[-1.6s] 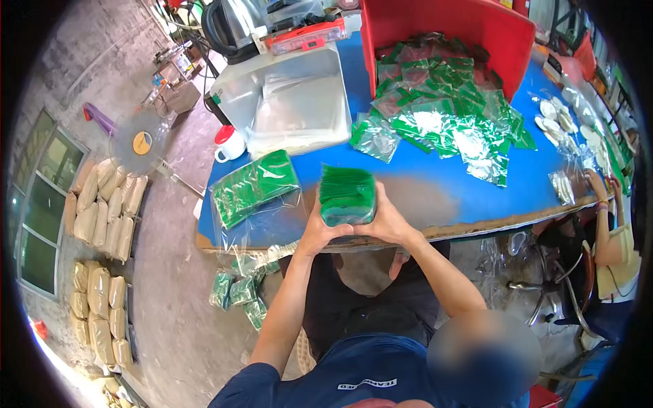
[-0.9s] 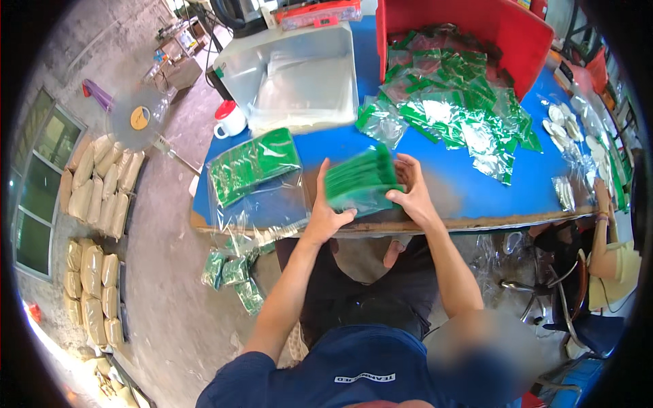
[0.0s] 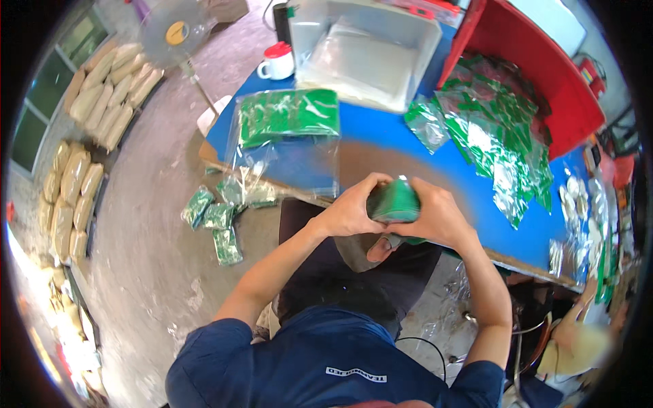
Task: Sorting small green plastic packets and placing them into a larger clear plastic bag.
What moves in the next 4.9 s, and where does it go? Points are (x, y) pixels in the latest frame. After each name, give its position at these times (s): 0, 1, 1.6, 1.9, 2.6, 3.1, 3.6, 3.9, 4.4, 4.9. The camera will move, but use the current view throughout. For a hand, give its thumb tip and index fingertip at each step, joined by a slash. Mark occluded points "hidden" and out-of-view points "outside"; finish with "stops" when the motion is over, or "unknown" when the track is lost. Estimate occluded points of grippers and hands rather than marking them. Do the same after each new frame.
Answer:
large clear plastic bag of green packets: (286, 138) (280, 134) (298, 144) (306, 143) (345, 158) (341, 171) (353, 169) (360, 181) stops
stack of green packets: (396, 202) (339, 214) (360, 184) (369, 201) (316, 170) (356, 163) (346, 158) (347, 171) (355, 168) (355, 165)
left hand: (386, 227)/(392, 178) (266, 152)/(268, 139) (323, 151)/(320, 144) (329, 151)/(326, 144) (352, 139)/(350, 135) (381, 160)/(381, 140) (315, 149)/(312, 134) (324, 165)/(310, 145) (332, 171)/(315, 153) (344, 159)/(338, 120)
right hand: (402, 228)/(407, 185) (352, 199)/(347, 191) (368, 167)/(362, 166) (372, 181)/(364, 178) (307, 126)/(294, 131) (376, 158)/(357, 150) (344, 142)/(324, 141) (367, 163)/(353, 182) (407, 153)/(400, 166) (388, 149)/(391, 157)

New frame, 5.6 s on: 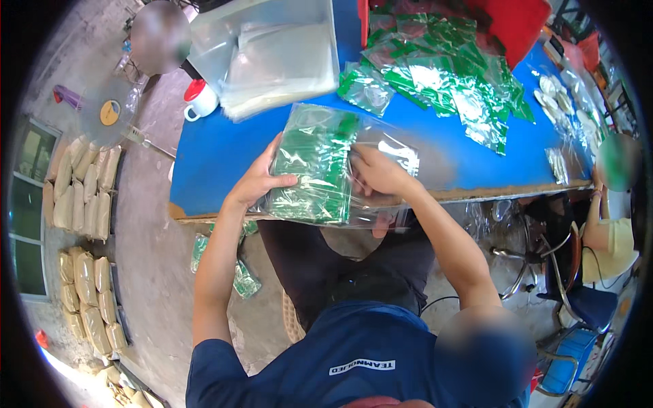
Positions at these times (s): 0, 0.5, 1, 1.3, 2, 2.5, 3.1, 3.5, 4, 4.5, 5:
large clear plastic bag of green packets: (335, 168) (354, 181) (342, 180) (295, 177) (256, 164) stops
stack of green packets: hidden hidden hidden hidden (341, 171) (339, 205) (367, 200) (361, 208) (348, 204) (343, 212) (332, 226)
pile of loose green packets: (439, 69) (439, 69) (449, 64) (450, 64) (445, 96) stops
small green plastic packet: hidden hidden hidden hidden hidden (367, 159) (392, 193) hidden hidden hidden hidden
small green plastic packet: hidden hidden hidden hidden hidden hidden hidden hidden hidden (373, 196) (386, 206)
left hand: (301, 182)/(289, 133) (328, 168)/(316, 121) (343, 203)/(351, 156) (276, 194)/(301, 152) (339, 220)/(354, 223) (341, 217)/(345, 210) (367, 222)/(367, 212) (366, 225)/(365, 210) (356, 222)/(355, 207) (348, 237)/(352, 216) (339, 256)/(335, 229)
right hand: (354, 164)/(354, 168) (355, 220)/(341, 223) (409, 67)/(431, 55) (379, 84)/(396, 62) (369, 205)/(361, 183) (378, 202)/(372, 184) (417, 159)/(420, 145) (401, 194)/(394, 178) (384, 190)/(380, 171) (386, 205)/(383, 201) (401, 216)/(396, 195)

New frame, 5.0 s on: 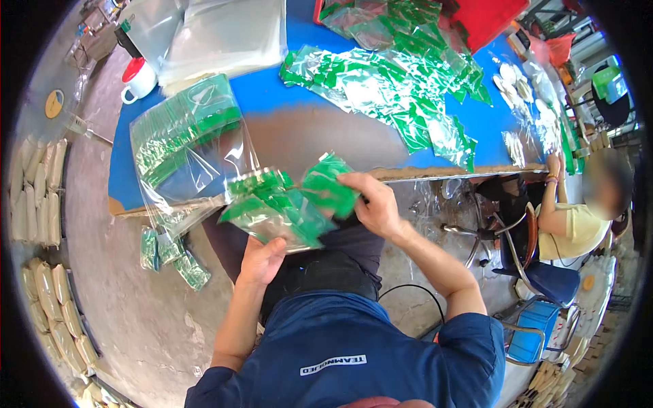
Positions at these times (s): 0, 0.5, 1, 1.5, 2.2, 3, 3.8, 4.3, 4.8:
stack of green packets: (273, 210) (274, 198) (265, 213) (270, 200) (269, 204) (267, 196) (268, 197) (278, 196) (281, 195)
small green plastic packet: hidden (320, 127) (302, 158) hidden hidden hidden hidden hidden hidden
small green plastic packet: hidden hidden hidden (334, 82) (316, 163) hidden hidden hidden hidden
small green plastic packet: hidden hidden (300, 69) (300, 69) (300, 69) (304, 66) (300, 86) (316, 180) (316, 184)
left hand: (283, 242)/(276, 213) (284, 225)/(277, 202) (274, 242)/(274, 216) (277, 232)/(270, 207) (275, 237)/(273, 213) (277, 223)/(272, 201) (271, 227)/(268, 204) (267, 230)/(273, 199) (278, 233)/(275, 203)
right hand: (346, 196)/(340, 174) (324, 164)/(327, 142) (327, 189)/(320, 152) (304, 111)/(323, 90) (334, 187)/(331, 155) (307, 92)/(303, 79) (292, 129)/(298, 88) (316, 181)/(308, 173) (332, 103)/(356, 86)

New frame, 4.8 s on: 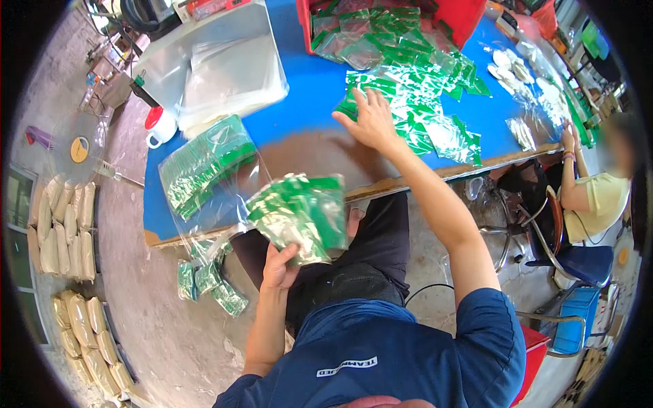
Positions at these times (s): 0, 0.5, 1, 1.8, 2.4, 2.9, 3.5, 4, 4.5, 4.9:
stack of green packets: (298, 216) (275, 224) (283, 236) (299, 217) (284, 229) (286, 240) (291, 223) (291, 224) (303, 215) (302, 216)
small green plastic packet: (357, 105) (286, 195) hidden hidden hidden hidden hidden hidden hidden hidden
small green plastic packet: hidden (351, 108) (315, 188) hidden hidden hidden hidden hidden hidden hidden
small green plastic packet: hidden hidden hidden (326, 168) (311, 184) hidden hidden hidden hidden hidden
small green plastic packet: hidden hidden hidden hidden hidden (334, 180) (319, 207) hidden hidden hidden
small green plastic packet: hidden hidden hidden hidden hidden (354, 141) (354, 141) (354, 141) (329, 195) hidden
left hand: (298, 251)/(294, 224) (276, 253)/(288, 229) (292, 268)/(281, 236) (300, 248)/(303, 227) (286, 253)/(303, 221) (283, 272)/(288, 241) (304, 262)/(292, 230) (300, 260)/(295, 235) (304, 238)/(306, 224) (306, 244)/(305, 224)
right hand: (332, 126)/(352, 106) (311, 205)/(306, 201) (332, 204)/(318, 183) (341, 205)/(339, 187) (332, 202)/(331, 195) (339, 207)/(340, 176) (342, 216)/(339, 220) (333, 209)/(328, 216) (384, 158)/(392, 150) (351, 204)/(349, 185)

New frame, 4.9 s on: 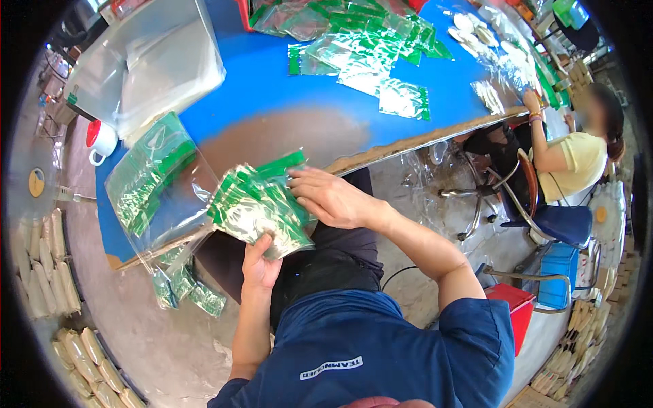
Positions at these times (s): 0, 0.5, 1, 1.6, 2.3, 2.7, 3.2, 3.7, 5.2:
stack of green packets: (258, 209) (262, 204) (255, 208) (261, 206) (228, 193) (243, 148) (244, 135) (253, 141) (269, 223)
small green plastic packet: (404, 99) (275, 172) hidden hidden hidden hidden hidden hidden hidden
left hand: (266, 239)/(263, 217) (267, 241)/(265, 216) (264, 242)/(262, 219) (262, 246)/(262, 219) (262, 230)/(237, 201) (253, 175)/(205, 129) (258, 169)/(214, 122) (269, 171)/(222, 123) (236, 227)/(220, 181)
right hand: (309, 190)/(303, 169) (302, 190)/(304, 178) (302, 160)/(296, 149) (314, 84)/(323, 61) (274, 240)/(271, 121) (257, 170)/(260, 104) (260, 168)/(262, 107) (276, 177)/(276, 118) (282, 232)/(277, 174)

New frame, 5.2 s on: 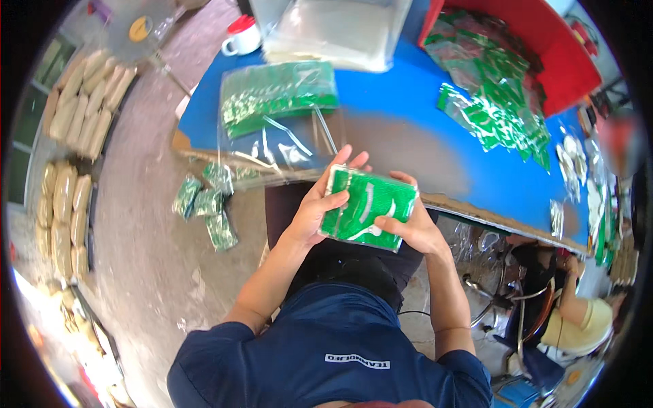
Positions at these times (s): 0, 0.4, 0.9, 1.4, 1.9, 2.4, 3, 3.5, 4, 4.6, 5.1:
large clear plastic bag of green packets: (281, 115) (281, 115) (283, 112) (283, 121) (303, 117) (308, 127) (332, 130) (349, 138) (353, 149) (352, 157) (365, 158)
stack of green packets: (368, 208) (394, 175) (411, 152) (387, 161) (353, 154) (327, 113) (329, 116) (345, 129) (341, 134) (348, 136) hidden
left hand: (349, 193)/(350, 149) (297, 171)/(285, 127) (263, 139)/(268, 129) (326, 147)/(326, 137) (330, 121)/(325, 113) (381, 138)/(378, 130) (274, 97)/(286, 89) (301, 105)/(312, 98) (325, 133)/(310, 97) (322, 149)/(319, 97) (366, 156)/(378, 117)
right hand: (375, 221)/(392, 175) (400, 191)/(430, 149) (414, 168)/(442, 141) (420, 157)/(391, 150) (360, 150)/(362, 138) (347, 116)/(340, 98) (343, 103)/(361, 104) (375, 138)/(389, 113) (346, 170)/(350, 159) (367, 135)/(366, 142) (346, 191)/(351, 189)

